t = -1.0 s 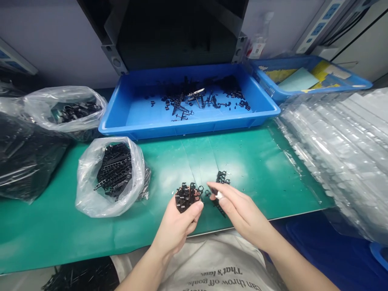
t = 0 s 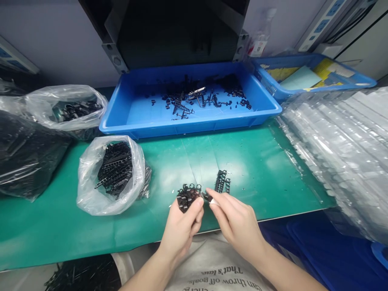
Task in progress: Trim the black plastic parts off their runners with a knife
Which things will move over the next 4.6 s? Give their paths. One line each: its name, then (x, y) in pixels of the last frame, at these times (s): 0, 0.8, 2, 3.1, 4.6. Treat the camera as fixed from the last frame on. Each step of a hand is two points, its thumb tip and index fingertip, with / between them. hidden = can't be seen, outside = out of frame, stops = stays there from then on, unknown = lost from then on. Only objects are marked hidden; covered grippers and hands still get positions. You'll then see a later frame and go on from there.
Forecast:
white utility knife: (212, 200) (221, 209) (215, 206) (239, 191) (218, 207)
bunch of black plastic parts: (188, 196) (192, 197) (191, 197) (177, 197) hidden
black plastic strip: (227, 185) (227, 185) (227, 185) (227, 185) (208, 199)
left hand: (203, 195)/(197, 207) (207, 197)/(202, 195) (208, 200)/(206, 208) (189, 194)/(188, 200) (211, 204)/(209, 206)
right hand: (216, 203)/(206, 190) (213, 203)/(212, 208) (217, 206)/(206, 192) (231, 190)/(225, 180) (220, 210)/(207, 195)

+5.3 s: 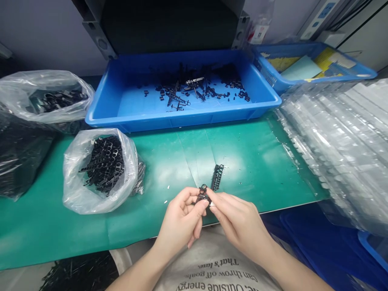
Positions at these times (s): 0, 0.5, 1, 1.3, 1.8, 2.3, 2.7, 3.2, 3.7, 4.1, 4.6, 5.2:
white utility knife: (211, 204) (218, 191) (236, 172) (230, 189) (215, 199) (213, 201) (213, 201) (246, 190) (237, 184) (224, 189) (216, 200) (216, 198)
black plastic strip: (203, 195) (194, 191) (185, 195) (201, 201) (191, 198) (191, 201) (189, 202) (203, 193) (202, 199) (189, 193) (187, 196) (187, 198)
black plastic strip: (216, 177) (216, 177) (221, 182) (214, 191) (205, 194) (204, 194) (203, 195) (201, 188) (206, 195) (198, 191) (194, 193) (195, 195)
black plastic strip: (219, 175) (219, 175) (219, 175) (219, 175) (219, 175) (219, 175) (219, 175) (219, 175) (223, 193) (212, 186) (208, 191) (209, 191)
left hand: (207, 198)/(205, 205) (199, 192)/(199, 196) (200, 189)/(199, 192) (218, 199)/(218, 197) (209, 196)/(208, 194) (208, 196)/(207, 198) (208, 196)/(205, 200) (205, 185)/(201, 188) (214, 198)/(208, 200) (212, 193)/(208, 189) (210, 194)/(205, 190) (210, 192)/(205, 192)
right hand: (214, 207)/(203, 192) (220, 190)/(212, 176) (228, 177)/(226, 177) (218, 190)/(214, 189) (217, 201)/(203, 188) (217, 202)/(203, 190) (217, 203)/(204, 190) (237, 186)/(230, 176) (223, 183)/(222, 195) (222, 190)/(211, 182) (220, 201)/(208, 188) (220, 201)/(207, 186)

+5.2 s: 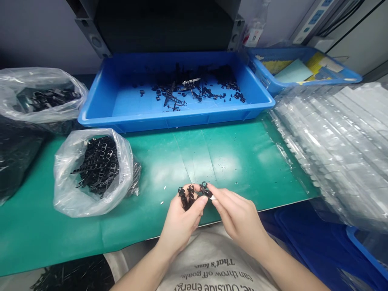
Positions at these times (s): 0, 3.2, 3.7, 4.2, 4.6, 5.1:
black plastic runners with parts: (173, 99) (171, 85) (206, 148) stops
cluster of black plastic runners: hidden hidden hidden (191, 80) (195, 77) (197, 94)
left hand: (206, 192)/(202, 192) (188, 79)/(179, 76) (223, 157)/(227, 137) (166, 72)/(163, 65) (187, 89)/(189, 61) (198, 71)/(197, 67)

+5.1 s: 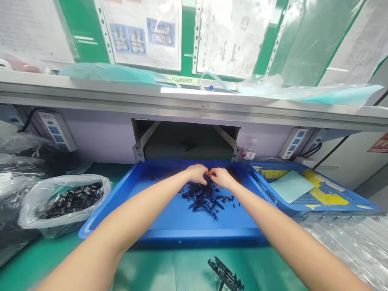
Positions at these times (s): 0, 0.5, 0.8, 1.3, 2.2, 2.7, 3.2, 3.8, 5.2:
cluster of black plastic runners: (205, 194) (243, 239) outside outside stops
black plastic runners with parts: hidden hidden hidden hidden hidden (223, 210) (271, 255) (262, 277) (262, 277)
left hand: (207, 181)/(206, 176) (245, 248)/(245, 235) outside/(242, 266) (217, 206)/(215, 196) (261, 244)/(252, 231) (202, 184)/(200, 179) (211, 179)/(209, 179) (195, 186)/(195, 184) unknown
right hand: (205, 177)/(206, 177) (265, 239)/(261, 246) outside (219, 194)/(219, 190) (289, 290)/(271, 284) (219, 208)/(220, 203) (265, 245)/(248, 213) (288, 278)/(268, 259) unknown

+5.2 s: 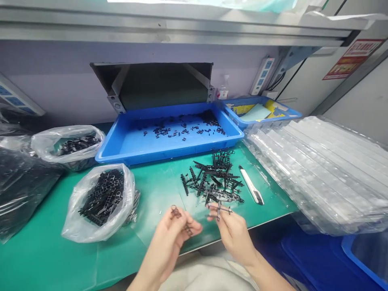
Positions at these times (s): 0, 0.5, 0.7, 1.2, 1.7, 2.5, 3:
black plastic strip with ring: (181, 221) (191, 221) (192, 217) (179, 178) (157, 224) (160, 226) (174, 229)
black plastic runner: (219, 210) (219, 242) (219, 236) (246, 235) (208, 230) (222, 231) (220, 239)
black plastic runner with strips: (187, 183) (187, 183) (187, 183) (189, 183) (181, 230) (184, 220) (196, 231)
left hand: (191, 213)/(188, 219) (211, 232)/(201, 232) (207, 220)/(199, 225) (187, 180)/(184, 181) (170, 222)/(172, 221) (177, 225)/(177, 218) (185, 228)/(188, 240)
right hand: (218, 217)/(202, 213) (228, 237)/(214, 248) (223, 233)/(210, 241) (230, 235)/(214, 232) (192, 224)/(180, 235) (199, 230)/(185, 227) (200, 229)/(195, 248)

